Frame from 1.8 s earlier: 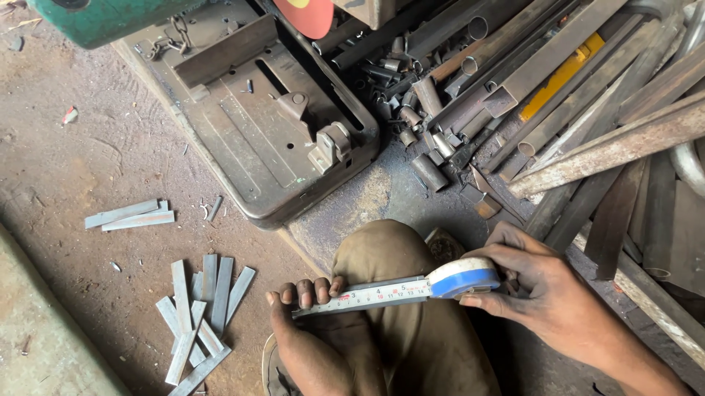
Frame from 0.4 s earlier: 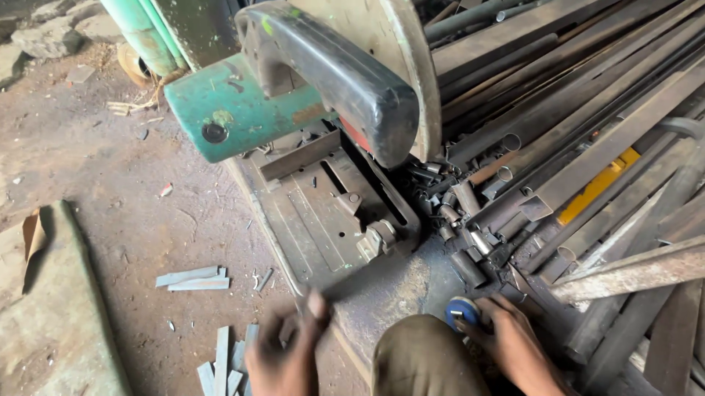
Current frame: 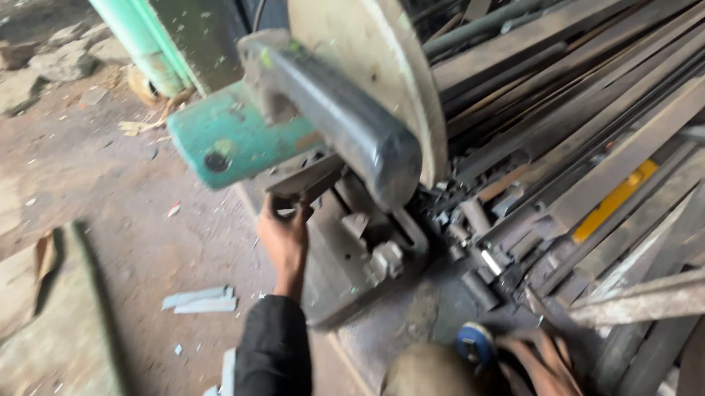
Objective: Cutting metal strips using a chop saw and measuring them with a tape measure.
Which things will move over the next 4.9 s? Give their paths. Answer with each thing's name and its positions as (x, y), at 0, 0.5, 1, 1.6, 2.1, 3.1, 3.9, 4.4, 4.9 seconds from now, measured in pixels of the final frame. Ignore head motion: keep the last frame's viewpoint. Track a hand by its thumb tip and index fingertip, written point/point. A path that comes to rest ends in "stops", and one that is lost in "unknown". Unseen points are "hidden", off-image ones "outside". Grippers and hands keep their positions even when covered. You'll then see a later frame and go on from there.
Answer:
blue and white tape measure: (475, 345) (448, 286) stops
green chop saw with black handle: (314, 110) (314, 110) (291, 76) (311, 112) (301, 109) (300, 119) (303, 122) (305, 120) (310, 124)
flat grey metal strip: (308, 179) (321, 163) hidden hidden hidden hidden hidden hidden hidden
left hand: (300, 194)/(288, 194) (307, 193)/(287, 161) (302, 185)/(307, 169) (311, 185)/(310, 175) (311, 186)/(311, 178) (310, 185)/(312, 181) (310, 184)/(310, 178) (314, 182)/(311, 174) (319, 185)/(313, 176)
right hand: (509, 367)/(499, 334) outside/(690, 220) (334, 125)/(345, 97) (388, 214)/(379, 188) (386, 217)/(373, 180) (378, 222)/(359, 192) (384, 231)/(366, 198) (381, 224)/(366, 195) (386, 230)/(379, 203)

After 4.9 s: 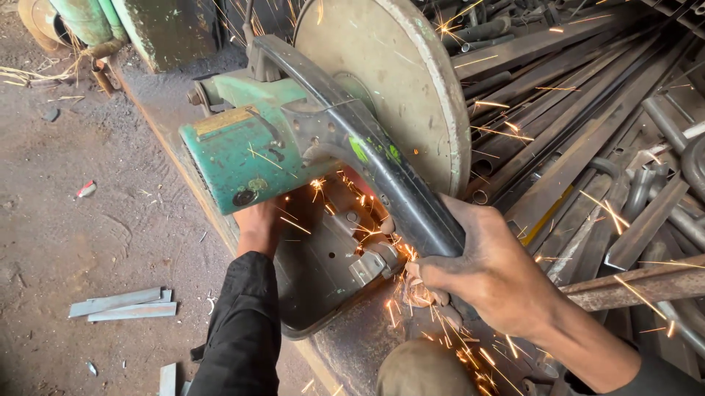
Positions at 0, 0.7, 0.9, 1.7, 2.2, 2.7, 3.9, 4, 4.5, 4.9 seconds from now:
green chop saw with black handle: (328, 132) (331, 132) (330, 136) (331, 142) (333, 141) (333, 132) (368, 168) (365, 163) (400, 179) (424, 180)
flat grey metal strip: hidden hidden hidden hidden hidden hidden (308, 173) (305, 174) (305, 225) (408, 270)
left hand: (284, 181)/(276, 170) (278, 174)/(276, 167) (279, 177)/(276, 169) (283, 179)/(278, 171) (283, 180)/(280, 173) (275, 191)/(274, 181) (293, 209)/(293, 187) (294, 214)/(293, 199) (308, 246)/(295, 230) (417, 268)/(416, 262)
right hand: (416, 271)/(400, 233) (416, 274)/(393, 226) (410, 277)/(391, 230) (408, 286)/(387, 232) (408, 287)/(387, 234) (405, 275)/(386, 220) (421, 226)/(401, 186) (415, 226)/(396, 186) (435, 222)/(414, 212) (447, 228)/(421, 203)

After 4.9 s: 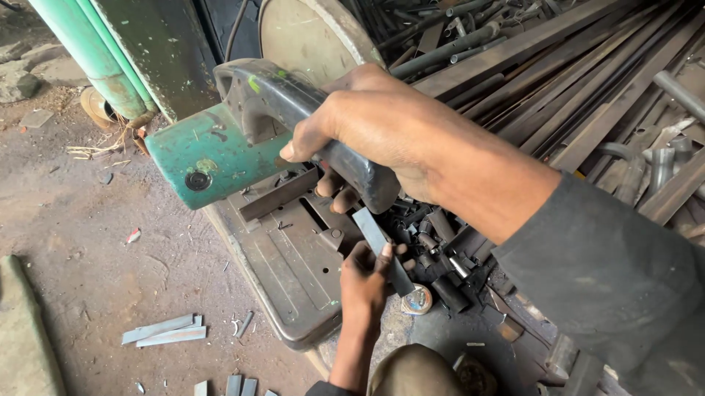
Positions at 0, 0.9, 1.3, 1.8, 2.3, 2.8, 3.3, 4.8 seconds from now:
flat grey metal strip: (381, 249) (384, 228) (413, 217) (409, 223) (400, 225) (393, 227) (370, 215) (375, 210)
left hand: (387, 244)/(391, 241) (373, 210)/(380, 213) (404, 212)/(410, 204) (397, 211)/(405, 209) (391, 211)/(393, 210) (382, 212)/(390, 207) (365, 212)/(363, 206) (375, 204)/(395, 209)
right hand: (295, 147)/(300, 143) (305, 148)/(308, 147) (306, 146)/(312, 147) (307, 143)/(310, 144) (315, 147)/(321, 147) (314, 146)/(318, 153) (313, 147)/(311, 147) (311, 154)/(311, 163)

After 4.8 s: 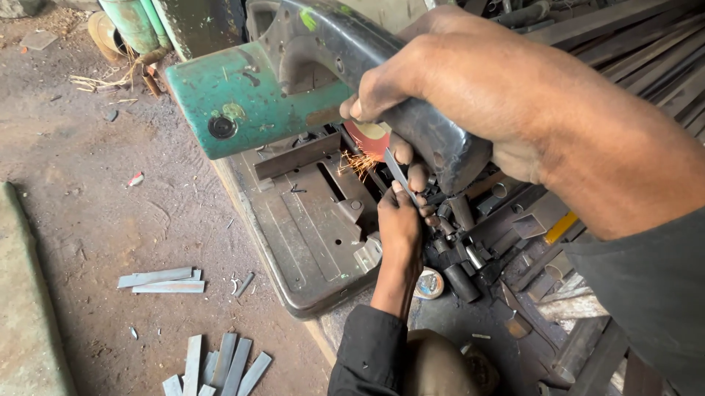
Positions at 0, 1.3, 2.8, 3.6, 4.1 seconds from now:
blue and white tape measure: (428, 284) (428, 284) (474, 293) outside (515, 377)
green chop saw with black handle: (319, 61) hidden (331, 87) stops
flat grey metal strip: (403, 184) (185, 273) stops
flat grey metal strip: (192, 365) (207, 357) outside (402, 372) (419, 368)
left hand: (398, 180)/(418, 189) (222, 345)/(183, 351) (281, 345)/(345, 296) (318, 352)/(326, 341) (323, 353)/(325, 342)

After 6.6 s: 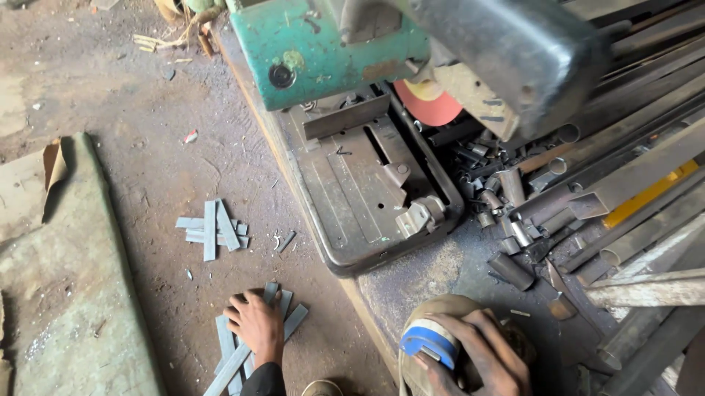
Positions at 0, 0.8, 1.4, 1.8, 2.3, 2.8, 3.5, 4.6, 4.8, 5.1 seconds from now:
blue and white tape measure: hidden (511, 345) (395, 348) outside (585, 376) (528, 385) (538, 379) (511, 376) (514, 374) (534, 373)
flat grey metal strip: (264, 303) (374, 271) (408, 321) (428, 350) (437, 349) (434, 369) (442, 357) (437, 351) stops
small white chalk piece: (520, 314) (520, 314) (520, 314) (520, 314) (520, 314) (520, 314) (531, 299) (491, 351) (495, 348) (570, 339)
left hand: (278, 296)/(245, 294) (274, 276)/(332, 234) (338, 332)/(385, 299) (336, 335)/(349, 338) (341, 335)/(354, 349) (329, 348)/(346, 374) (342, 344)/(354, 360) (339, 337)/(360, 353) (344, 338)/(358, 355) (346, 334)/(356, 354)

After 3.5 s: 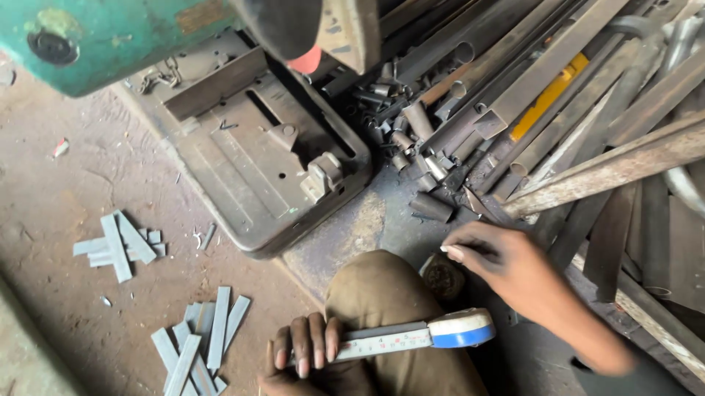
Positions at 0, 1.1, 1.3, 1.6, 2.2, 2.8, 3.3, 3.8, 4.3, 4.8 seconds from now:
blue and white tape measure: (460, 329) (430, 336) (434, 333) (453, 326) (454, 322) (455, 320) (378, 339) (437, 227) (445, 244) (445, 244)
flat grey metal strip: (372, 332) (360, 330) (362, 331) (365, 326) (362, 323) (362, 325) (315, 323) (260, 193) (220, 99) (239, 81)
small white chalk piece: (447, 250) (408, 317) (409, 314) (481, 282) (509, 281) (514, 278) hidden hidden hidden hidden
left hand: (263, 351)/(278, 365) (255, 347)/(275, 359) (261, 346)/(275, 362) (263, 341)/(274, 360) (263, 336)/(274, 351) (261, 338)/(274, 353) (280, 345)/(307, 285) unknown
right hand: (449, 258)/(446, 251) (429, 354)/(404, 326) (430, 336)/(411, 311) (483, 301)/(474, 281) (480, 349)/(453, 303) (484, 343)/(460, 297) (405, 370)/(401, 318) (442, 245)/(454, 226) (461, 276)/(464, 245) unknown

